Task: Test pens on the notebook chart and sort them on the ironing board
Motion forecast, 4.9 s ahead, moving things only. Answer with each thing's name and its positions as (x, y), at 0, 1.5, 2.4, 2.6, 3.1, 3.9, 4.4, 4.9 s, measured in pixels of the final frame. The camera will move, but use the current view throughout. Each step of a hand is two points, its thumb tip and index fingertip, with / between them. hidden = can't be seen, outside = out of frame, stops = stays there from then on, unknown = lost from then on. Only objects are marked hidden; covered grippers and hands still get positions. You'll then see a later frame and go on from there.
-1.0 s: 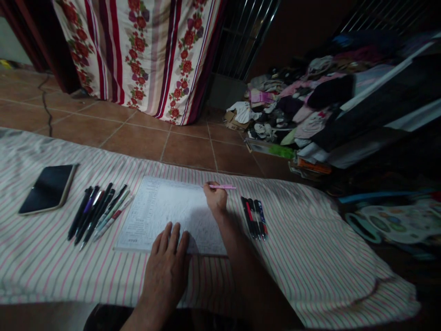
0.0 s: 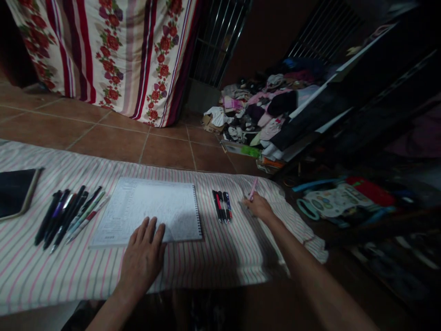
pink pen: (252, 191) (252, 209) stops
black pen (barrel): (48, 216) (48, 216) (48, 216) (49, 209) (47, 211) (82, 189) (133, 190) (134, 209)
left hand: (162, 241)/(163, 225) (99, 229)/(106, 222) (20, 246)/(39, 242) (24, 246)/(42, 241) (14, 246)/(27, 243) (53, 220)/(61, 225) (126, 224)/(127, 228) (136, 222)/(144, 208)
right hand: (243, 201)/(247, 200) (162, 195)/(162, 197) (58, 217)/(55, 217) (60, 217)/(57, 217) (55, 212)/(50, 215) (68, 208)/(75, 207) (125, 213)/(131, 208) (152, 213)/(155, 207)

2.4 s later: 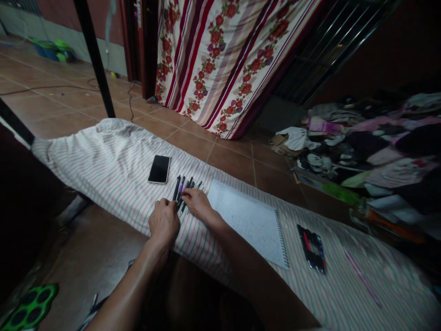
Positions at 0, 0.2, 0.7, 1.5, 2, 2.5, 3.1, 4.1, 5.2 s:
black pen (barrel): (176, 188) (177, 188) (175, 189) (200, 183) (232, 196) (230, 213) (239, 225) (237, 222) (251, 230)
left hand: (174, 207)/(177, 209) (175, 208)/(178, 209) (170, 206)/(171, 206) (196, 200)/(194, 204) (237, 225)/(233, 228) (242, 227)/(248, 217) (238, 234)/(245, 223) (241, 229)/(241, 220) (259, 233)/(253, 245)
right hand: (184, 196)/(181, 196) (184, 197)/(181, 196) (185, 193)/(181, 193) (203, 195)/(200, 195) (234, 215)/(233, 212) (256, 225)/(253, 220) (264, 225)/(258, 230) (260, 221)/(250, 223) (272, 218)/(263, 216)

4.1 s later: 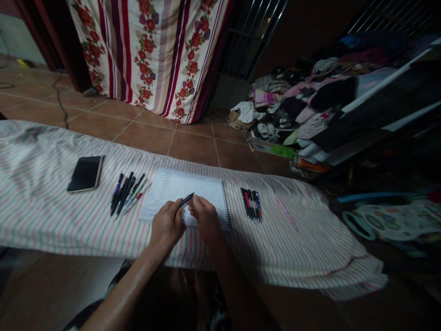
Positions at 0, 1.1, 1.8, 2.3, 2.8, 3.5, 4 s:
black pen (barrel): (182, 203) (190, 207) (184, 203) (186, 204) (187, 203) (185, 208) (186, 209)
left hand: (180, 210)/(183, 200) (188, 209)/(186, 222) (181, 208)/(182, 219) (180, 210)/(183, 221) (181, 211)/(183, 221) (180, 214)/(181, 224) (188, 213)/(188, 220)
right hand: (194, 196)/(189, 200) (199, 191)/(195, 190) (198, 190)/(196, 189) (195, 193)/(199, 191) (198, 194)/(202, 189) unknown

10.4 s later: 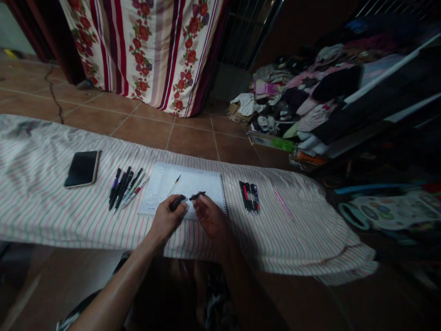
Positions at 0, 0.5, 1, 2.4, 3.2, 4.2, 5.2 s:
black pen (barrel): (177, 202) (178, 202) (180, 203) (174, 203) (141, 191) (134, 191) (151, 191)
black pen tip section: (198, 195) (199, 196) (203, 195) (209, 194) (206, 183) (201, 185) (201, 185)
right hand: (199, 195)/(201, 195) (199, 199)/(199, 196) (201, 197)/(204, 193) (210, 194)/(214, 191) (209, 187)/(210, 185) (172, 183)/(178, 185) (176, 188)/(175, 185)

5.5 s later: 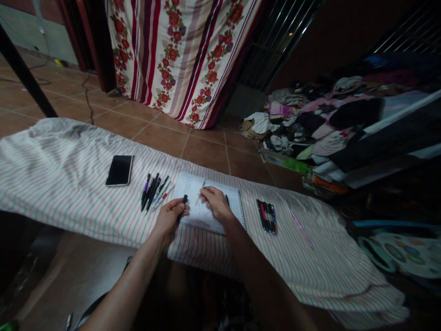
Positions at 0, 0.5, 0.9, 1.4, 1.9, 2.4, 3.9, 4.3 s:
black pen (barrel): (184, 200) (190, 203) (192, 203) (196, 203) (200, 205) (200, 206) stops
thin ink refill: (202, 189) (207, 188) (206, 191) (201, 194) (209, 196) (211, 196) (212, 200) (213, 202)
left hand: (188, 205)/(187, 201) (194, 207)/(191, 202) (196, 207)/(193, 203) (198, 208)/(196, 203) (203, 211)/(201, 205) (205, 211)/(202, 206) (202, 210)/(207, 214) (203, 210)/(206, 214)
right hand: (202, 190)/(200, 194) (204, 187)/(206, 187) (201, 192)/(202, 191) (202, 199)/(200, 197) (208, 199)/(207, 196) (210, 200)/(207, 197) (211, 203)/(207, 203) (209, 204)/(207, 207)

